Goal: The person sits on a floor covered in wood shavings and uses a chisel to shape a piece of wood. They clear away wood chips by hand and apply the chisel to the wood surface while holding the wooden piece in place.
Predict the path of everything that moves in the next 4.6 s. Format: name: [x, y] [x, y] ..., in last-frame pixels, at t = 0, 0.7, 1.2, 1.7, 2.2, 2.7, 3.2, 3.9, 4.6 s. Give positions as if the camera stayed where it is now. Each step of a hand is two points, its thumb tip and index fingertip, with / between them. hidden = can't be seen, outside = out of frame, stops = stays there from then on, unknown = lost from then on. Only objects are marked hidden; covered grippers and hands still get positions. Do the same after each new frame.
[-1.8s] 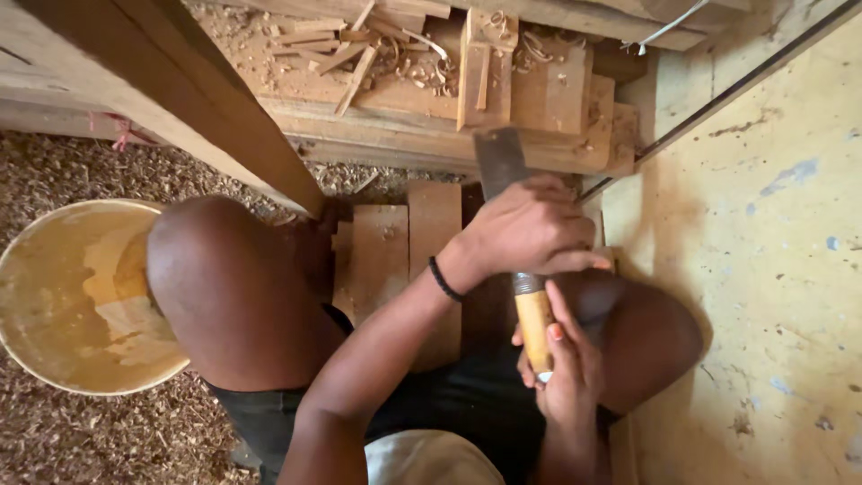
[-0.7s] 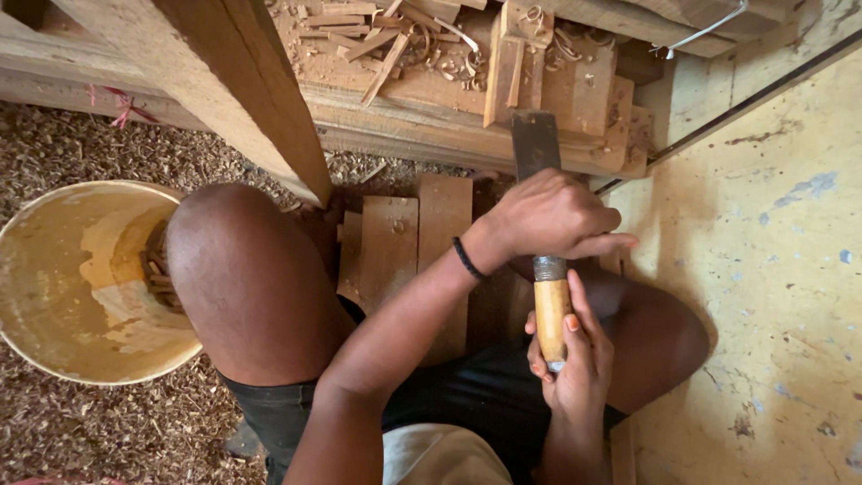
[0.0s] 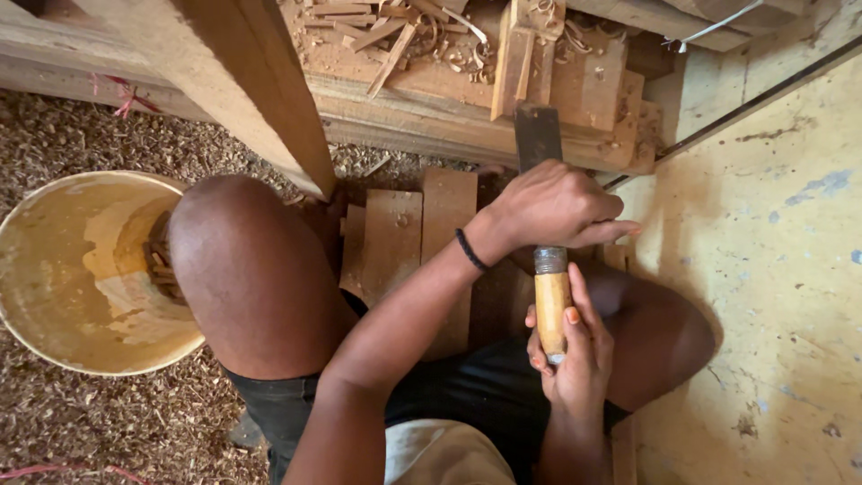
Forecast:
wide chisel with wooden handle: [548, 233] [555, 228] [547, 227] [537, 192] [530, 158] [606, 208] [570, 181] [669, 173] [617, 224]
small narrow wooden strip: [519, 63] [519, 63] [519, 63] [519, 63] [519, 63] [519, 63] [519, 63] [554, 63] [565, 57]
left hand: [632, 231]/[587, 223] [644, 226]/[595, 218] [644, 215]/[597, 206] [632, 180]/[585, 168] [622, 159]/[582, 133] [693, 211]/[644, 195] [649, 172]/[608, 165] [544, 89]/[531, 48] [556, 106]/[537, 65]
right hand: [575, 308]/[568, 266] [581, 305]/[576, 262] [561, 306]/[568, 263] [543, 269]/[559, 228] [531, 225]/[547, 187] [630, 287]/[622, 240] [591, 249]/[590, 211] [669, 262]/[674, 220] [617, 292]/[627, 258]

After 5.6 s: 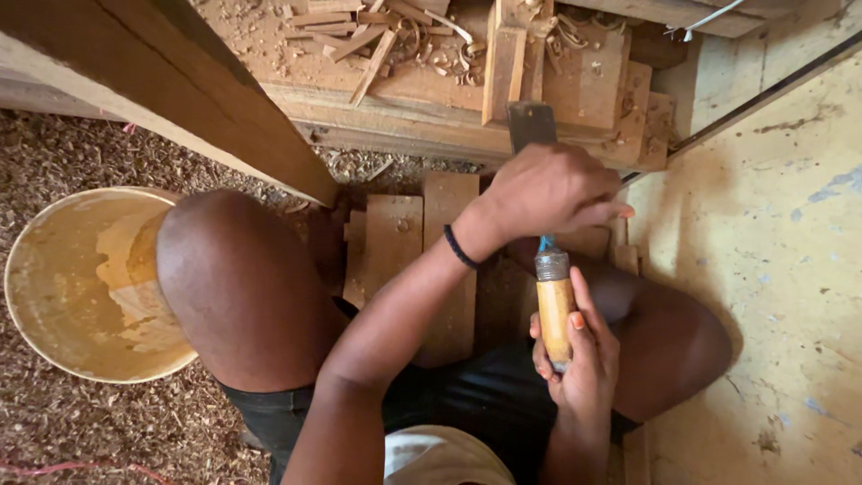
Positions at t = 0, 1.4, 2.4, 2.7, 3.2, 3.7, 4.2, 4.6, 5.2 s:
wide chisel with wooden handle: [547, 238] [587, 187] [584, 214] [585, 234] [565, 241] [554, 238] [559, 236] [557, 238] [547, 241]
left hand: [626, 213]/[593, 200] [551, 138]/[530, 116] [523, 111]/[507, 73] [540, 122]/[513, 30] [647, 253]/[600, 227] [630, 240]/[582, 223] [637, 238]/[588, 221] [633, 239]/[584, 222] [621, 218]/[599, 210]
right hand: [579, 313]/[573, 271] [601, 260]/[606, 217] [594, 282]/[601, 247] [600, 304]/[604, 267] [597, 323]/[590, 274] [591, 314]/[584, 268] [595, 317]/[588, 269] [593, 317]/[586, 269] [572, 318]/[573, 270]

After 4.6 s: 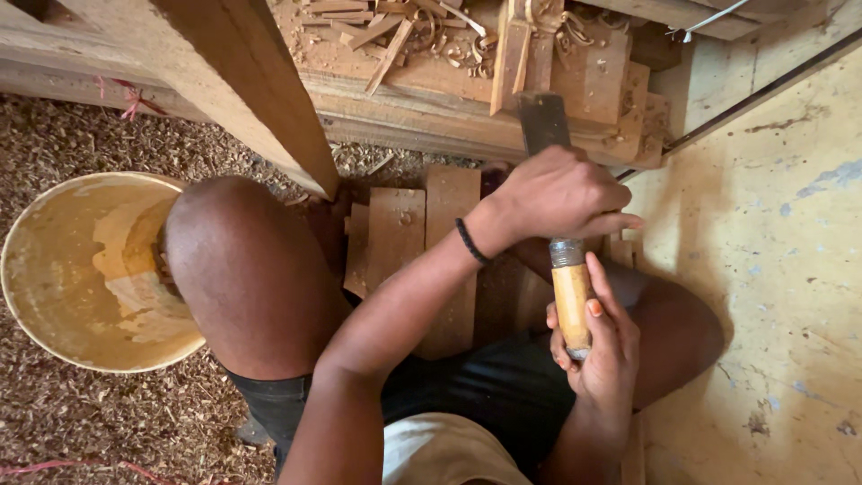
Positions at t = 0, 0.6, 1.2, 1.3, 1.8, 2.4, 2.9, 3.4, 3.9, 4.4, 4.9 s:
wide chisel with wooden handle: [562, 225] [553, 228] [540, 213] [538, 201] [536, 156] [558, 161] [607, 179] [607, 220] [600, 235] [565, 230] [549, 200]
left hand: [638, 225]/[589, 210] [628, 204]/[605, 197] [613, 192]/[573, 185] [610, 183]/[569, 179] [599, 135]/[579, 129] [540, 131]/[524, 85] [530, 117]/[526, 77] [528, 116]/[523, 78] [624, 196]/[623, 134] [629, 217]/[594, 201] [606, 177]/[579, 167]
right hand: [597, 301]/[588, 257] [577, 302]/[576, 257] [553, 284]/[558, 241] [549, 275]/[556, 232] [540, 224]/[555, 187] [597, 234]/[580, 192] [622, 246]/[622, 211] [611, 284]/[621, 252] [625, 311]/[622, 267] [599, 298]/[589, 256] [568, 270]/[567, 230]

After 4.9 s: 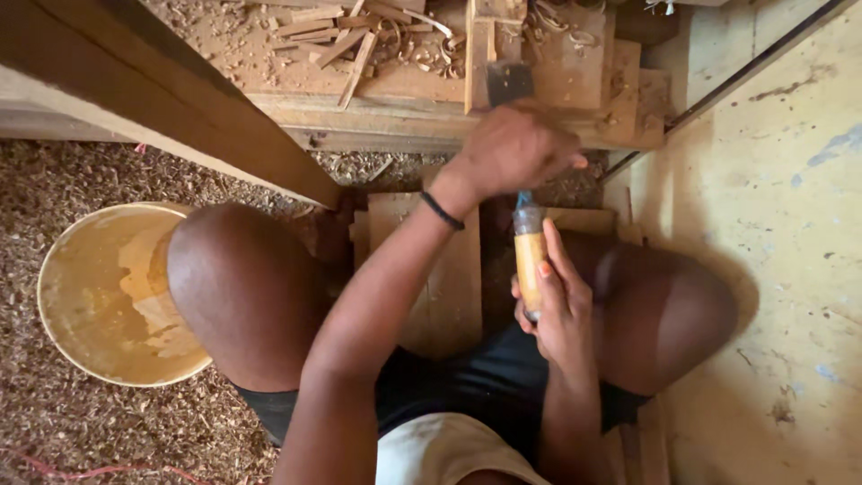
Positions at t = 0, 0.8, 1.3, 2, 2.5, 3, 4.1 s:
wide chisel with wooden handle: [524, 194] [550, 177] [533, 214] [519, 165] [539, 163] [592, 192] [556, 183]
left hand: [581, 165]/[552, 157] [618, 173]/[582, 159] [598, 195]/[555, 185] [584, 137]/[557, 131] [539, 136]/[531, 117] [508, 102]/[461, 51] unknown
right hand: [545, 265]/[547, 223] [575, 262]/[576, 215] [562, 284]/[561, 241] [534, 235]/[540, 194] [566, 237]/[565, 197] [581, 255]/[607, 221] [540, 244]/[539, 242]

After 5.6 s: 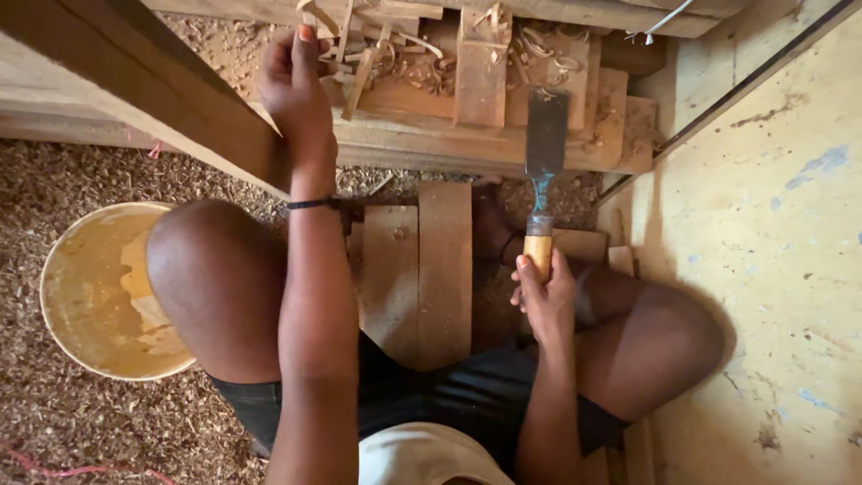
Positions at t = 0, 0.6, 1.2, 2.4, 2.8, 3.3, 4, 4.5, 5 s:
small narrow wooden strip: [319, 18] [336, 21] [474, 73] [470, 67] [474, 66] [472, 62] [471, 80] [470, 92] [432, 106]
left hand: [304, 32]/[313, 33] [344, 32]/outside [459, 77]/[450, 71] [509, 113]/[450, 57] [482, 112]/[470, 59] [480, 105]/[483, 75] [464, 62]/[487, 49] [482, 72]/[477, 72] [443, 66]/[454, 52]

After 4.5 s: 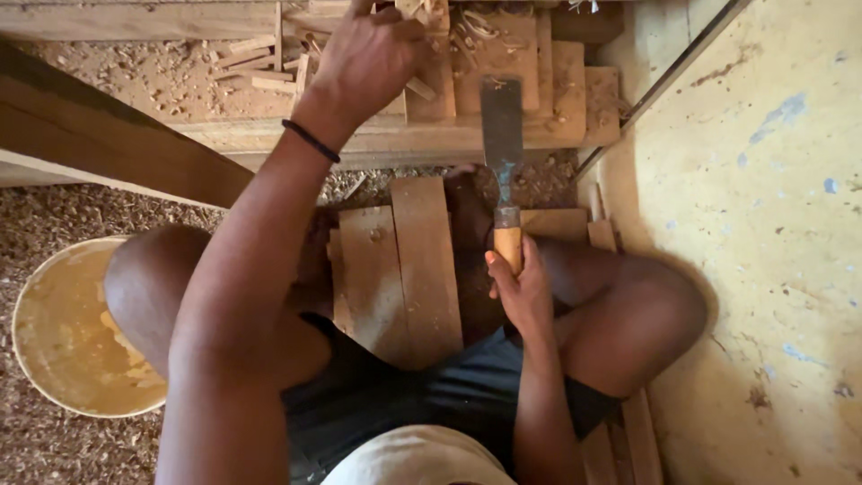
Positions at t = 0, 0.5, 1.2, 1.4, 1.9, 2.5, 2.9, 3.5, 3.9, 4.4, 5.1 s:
wide chisel with wooden handle: [505, 190] [507, 192] [507, 194] [508, 193] [506, 190] [501, 192] [501, 195] [519, 174] [570, 180] [493, 100] [558, 168]
small narrow wooden strip: [418, 86] [379, 106] hidden hidden hidden hidden hidden hidden [421, 147] [408, 65] [444, 68]
left hand: [426, 64]/[421, 65] [384, 63]/[392, 48] [384, 109]/[384, 109] [386, 166]/[386, 167] [347, 203]/[343, 202] [367, 208]/[363, 209] [375, 204]/[370, 206] [379, 173]/[375, 167] [427, 152]/[422, 142] [412, 71]/[415, 37] [469, 98]/[462, 46]
right hand: [488, 254]/[502, 236] [490, 254]/[502, 239] [491, 256]/[503, 245] [490, 255]/[504, 247] [488, 248]/[501, 236] [489, 235]/[503, 235] [486, 236]/[504, 231] [505, 242]/[512, 234] [540, 248]/[566, 222] [507, 192]/[520, 141] [551, 237]/[578, 201]

